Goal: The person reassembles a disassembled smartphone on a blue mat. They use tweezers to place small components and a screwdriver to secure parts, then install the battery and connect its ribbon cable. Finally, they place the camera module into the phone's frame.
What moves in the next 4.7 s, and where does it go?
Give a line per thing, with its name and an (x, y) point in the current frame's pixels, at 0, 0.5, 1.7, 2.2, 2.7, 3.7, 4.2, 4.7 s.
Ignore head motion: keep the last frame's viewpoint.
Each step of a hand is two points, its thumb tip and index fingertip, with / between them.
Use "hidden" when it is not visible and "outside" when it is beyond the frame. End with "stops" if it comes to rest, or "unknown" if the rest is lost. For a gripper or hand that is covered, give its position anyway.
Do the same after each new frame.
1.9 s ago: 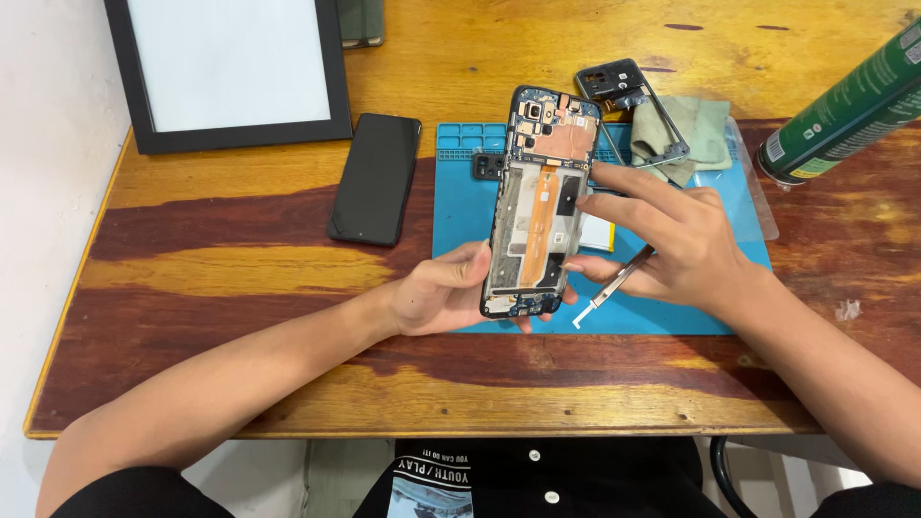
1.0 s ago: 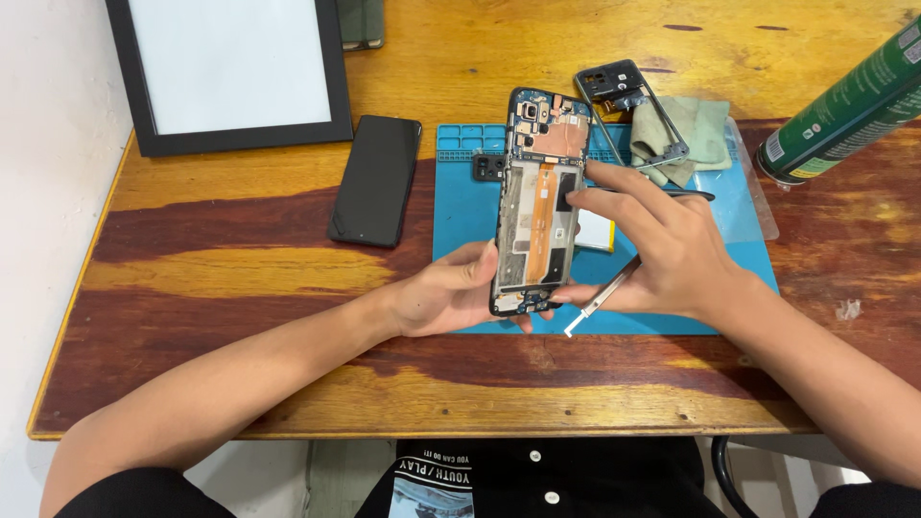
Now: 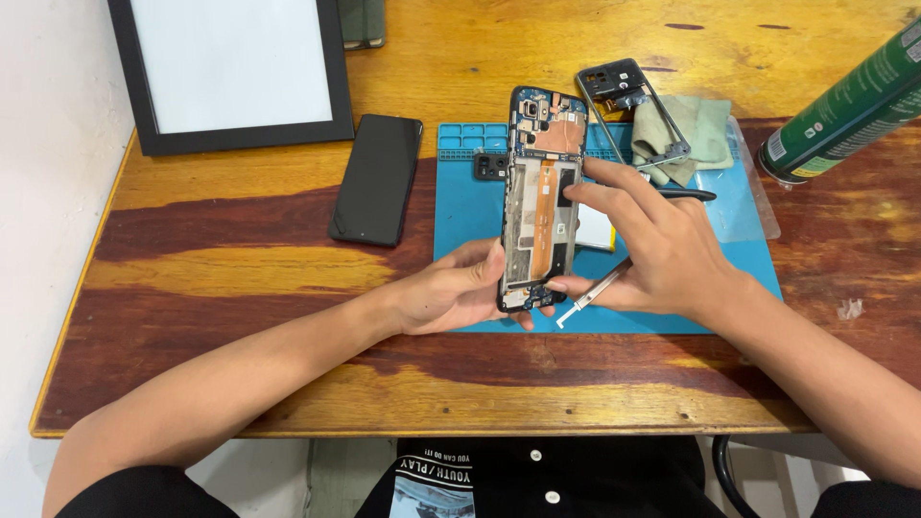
opened smartphone chassis: (543, 201) (533, 186) (492, 269) (489, 261) (481, 244) (462, 223) (463, 231) (467, 217)
thin metal pry tool: (612, 278) (625, 256) (640, 188) (632, 191) (640, 173) (614, 280) (613, 291) (603, 301)
black cleaning brush: (688, 194) hidden (618, 188) (623, 179) (633, 152) (583, 239) (572, 264) (560, 281)
small camera module: (530, 108) (527, 94) (413, 296) (404, 281) (398, 216) (399, 199) (399, 191) (424, 150)
left hand: (497, 250)/(552, 257) (476, 209)/(557, 235) (549, 317)/(526, 229) (545, 318)/(558, 225) (511, 293)/(529, 224) (439, 206)/(511, 224) (486, 251)/(510, 214) (448, 218)/(512, 231)
right hand: (553, 288)/(578, 188) (575, 228)/(591, 173) (615, 192)/(630, 171) (624, 197)/(628, 174) (641, 165)/(646, 145) (580, 245)/(584, 233) (572, 276)/(572, 258) (568, 295)/(561, 281)

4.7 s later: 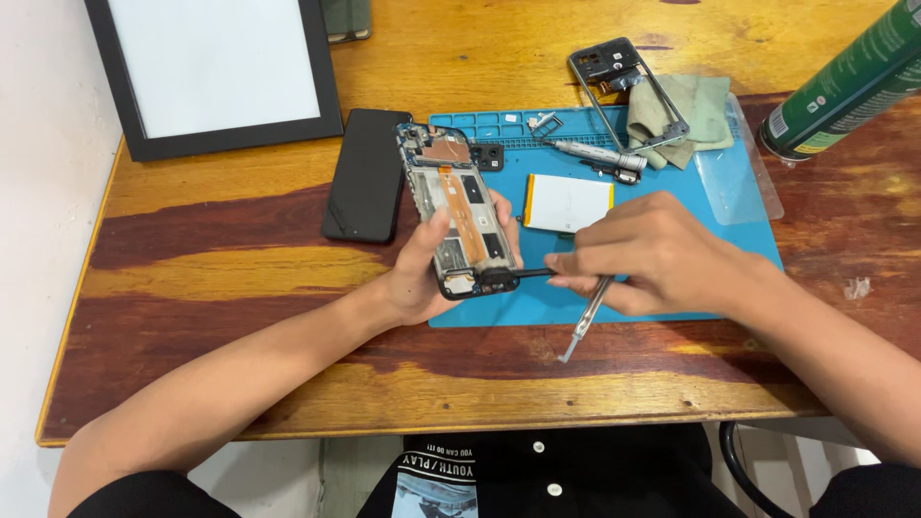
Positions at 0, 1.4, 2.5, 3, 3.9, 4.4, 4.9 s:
opened smartphone chassis: (458, 210) (464, 218) (471, 233) (479, 249) (488, 258) stops
thin metal pry tool: (600, 291) (601, 280) (598, 304) (599, 303) (584, 306) (585, 304) (628, 238)
black cleaning brush: (555, 272) (561, 264) (554, 297) (570, 302) (563, 306) (563, 304) (606, 218)
small camera module: (410, 142) (419, 137) (425, 159) (441, 169) (460, 188) (460, 186) (474, 175)
left hand: (437, 212)/(505, 222) (444, 232)/(512, 225) (491, 274)/(527, 244) (489, 294)/(536, 267) (497, 310)/(528, 294) (494, 312)/(528, 296) (498, 291)/(540, 279)
right hand: (564, 285)/(557, 272) (558, 279)/(558, 264) (570, 305)/(559, 287) (569, 323)/(575, 294) (559, 332)/(592, 302) (560, 331)/(598, 298) (587, 230)/(624, 217)

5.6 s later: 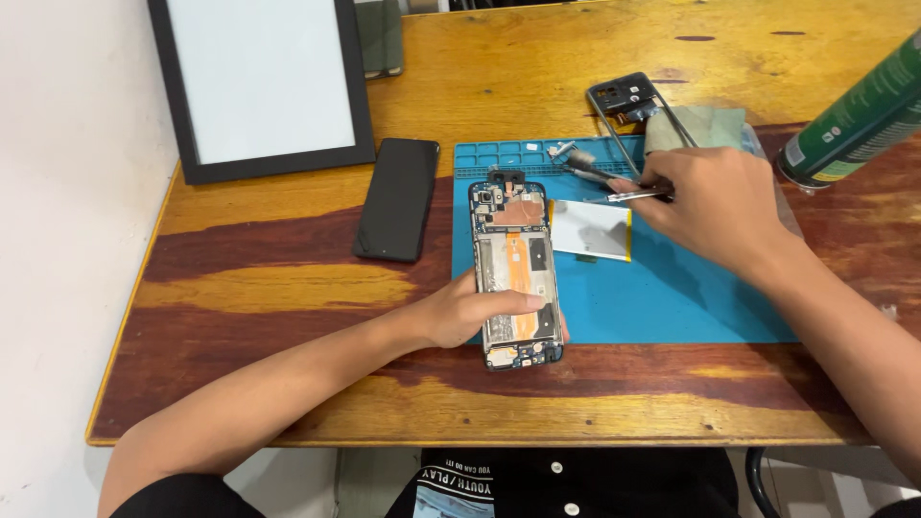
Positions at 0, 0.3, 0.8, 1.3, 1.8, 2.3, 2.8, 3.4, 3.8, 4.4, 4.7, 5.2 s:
opened smartphone chassis: (515, 275) (529, 284) (531, 279) (530, 277) (531, 283) (529, 282) (531, 277) (528, 278) (530, 278) (534, 282) stops
thin metal pry tool: (651, 193) (644, 172) (625, 158) (634, 192) (660, 202) (651, 194) (654, 214) (643, 201) (656, 221) (638, 180) (635, 181) (630, 184)
black cleaning brush: (627, 183) (628, 206) (601, 191) stops
small camera module: (485, 197) (523, 204) (515, 211) (515, 207) (518, 213) (518, 210) (520, 208) (516, 206) (519, 206) (531, 209) stops
left hand: (540, 301)/(558, 301) (538, 286)/(566, 279) (542, 272)/(564, 277) (540, 261)/(565, 266) (538, 265)/(568, 253) (538, 264)/(566, 266) (536, 260)/(564, 268) (534, 257)/(562, 266) (536, 258)/(563, 266) (544, 266)/(567, 276) (547, 265)/(568, 280) (549, 265)/(574, 282)
right hand: (622, 196)/(652, 190) (630, 184)/(644, 159) (646, 173)/(641, 130) (636, 232)/(629, 170) (656, 206)/(622, 205) (642, 199)/(614, 207) (631, 227)/(618, 220) (623, 208)/(604, 206) (610, 233)/(599, 226) (629, 183)/(616, 201) (630, 177)/(616, 198) (625, 183)/(606, 196)

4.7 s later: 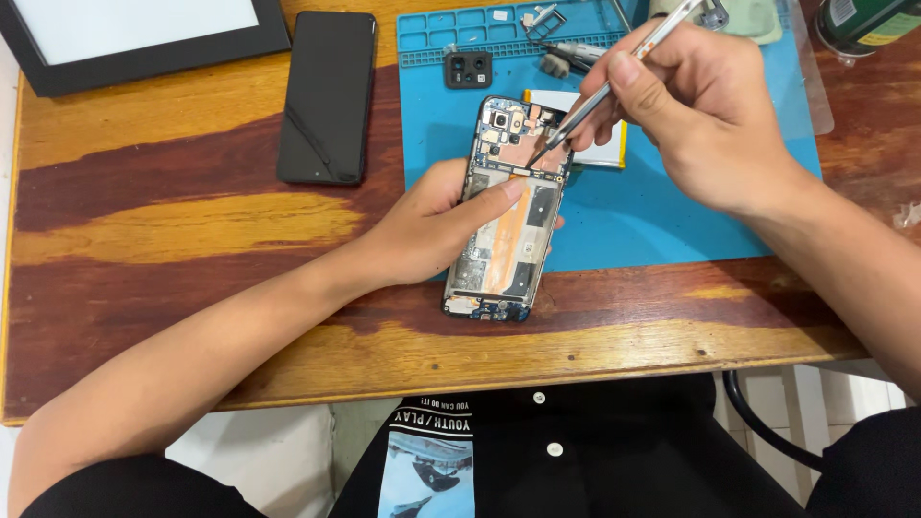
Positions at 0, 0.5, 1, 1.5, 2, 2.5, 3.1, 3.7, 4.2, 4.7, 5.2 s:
opened smartphone chassis: (508, 209) (511, 210) (509, 206) (513, 204) (511, 204) (495, 193) (501, 201) (500, 200) (502, 210) (501, 213) (502, 234)
thin metal pry tool: (625, 69) (619, 75) (649, 83) (548, 196) (539, 227) (626, 91) (578, 153) (592, 182) (629, 142) (626, 90) (692, 40)
black cleaning brush: (581, 69) (581, 69) (581, 69) (581, 69) (581, 69) (613, 101) (580, 141) (572, 160) (608, 123) (611, 86) (583, 96)
small camera module: (499, 119) (497, 121) (494, 119) (494, 118) (495, 118) (460, 106) (470, 120) (470, 123) (478, 124) (477, 122) (509, 139)
left hand: (517, 187)/(544, 202) (520, 186)/(551, 205) (518, 185)/(549, 200) (519, 186)/(541, 200) (511, 188)/(532, 195) (495, 169)/(533, 157) (505, 181)/(537, 176) (505, 186)/(535, 176) (504, 201)/(537, 166) (504, 201)/(533, 162) (510, 200)/(542, 167)
right hand: (619, 63)/(600, 95) (613, 73)/(588, 93) (618, 102)/(592, 111) (561, 210)/(534, 162) (565, 214)/(519, 180) (618, 127)/(634, 89) (598, 160)/(566, 129) (624, 182)/(574, 167) (638, 140)/(600, 111) (628, 98)/(612, 69) (671, 28)/(651, 36)

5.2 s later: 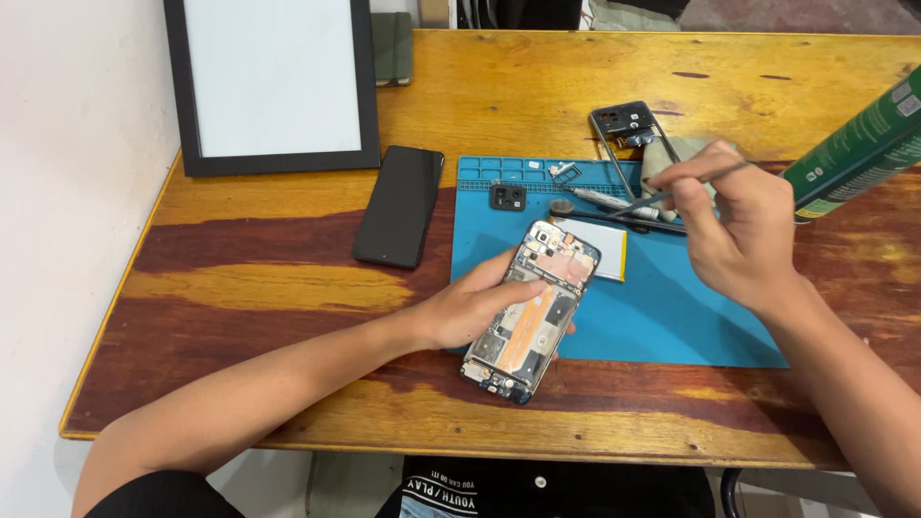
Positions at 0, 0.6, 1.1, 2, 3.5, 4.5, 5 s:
opened smartphone chassis: (530, 312) (537, 331) (531, 334) (531, 339) (531, 339) (525, 354) (528, 353)
thin metal pry tool: (688, 184) (645, 214) (642, 217) (665, 199) (665, 214) (633, 217) (695, 174)
small camera module: (543, 236) (560, 260) (562, 263) (570, 274) (567, 276) (573, 296) (594, 349)
left hand: (540, 284)/(566, 261) (552, 310)/(572, 298) (550, 310)/(568, 301) (542, 272)/(567, 302) (557, 305)/(574, 311) (560, 323)/(561, 339) (559, 320)/(570, 335)
right hand: (672, 174)/(657, 177) (627, 220)/(612, 226) (614, 228)/(606, 235) (668, 187)/(636, 218) (641, 222)/(627, 228) (630, 207)/(612, 230) (707, 149)/(669, 188)

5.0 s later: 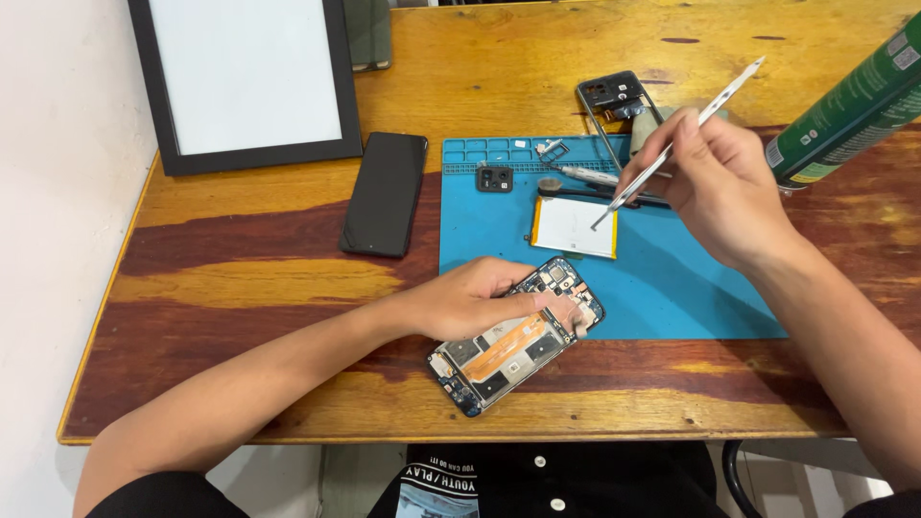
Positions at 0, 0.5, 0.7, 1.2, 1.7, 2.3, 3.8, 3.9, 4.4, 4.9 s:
opened smartphone chassis: (515, 337) (515, 303) (514, 294) (514, 292) (517, 300) (518, 309) stops
thin metal pry tool: (676, 144) (601, 322) (572, 391) (575, 362) (607, 191) (631, 183) stops
black cleaning brush: (607, 196) (607, 196) (607, 196) (607, 196) (607, 196) (628, 193) (603, 214) stops
small camera module: (580, 329) (551, 402) (551, 406) (566, 294) (577, 210) stops
left hand: (544, 302)/(558, 316) (519, 256)/(543, 258) (518, 243)/(544, 241) (518, 243)/(542, 244) (527, 258)/(548, 256) (536, 281)/(557, 272) stops
right hand: (687, 118)/(651, 161) (604, 282)/(632, 288) (587, 422)/(560, 402) (585, 388)/(572, 378) (608, 204)/(599, 182) (636, 206)/(637, 187) (627, 205)/(657, 197) (627, 205)/(657, 198) (627, 205)/(659, 198) (622, 211)/(654, 205)

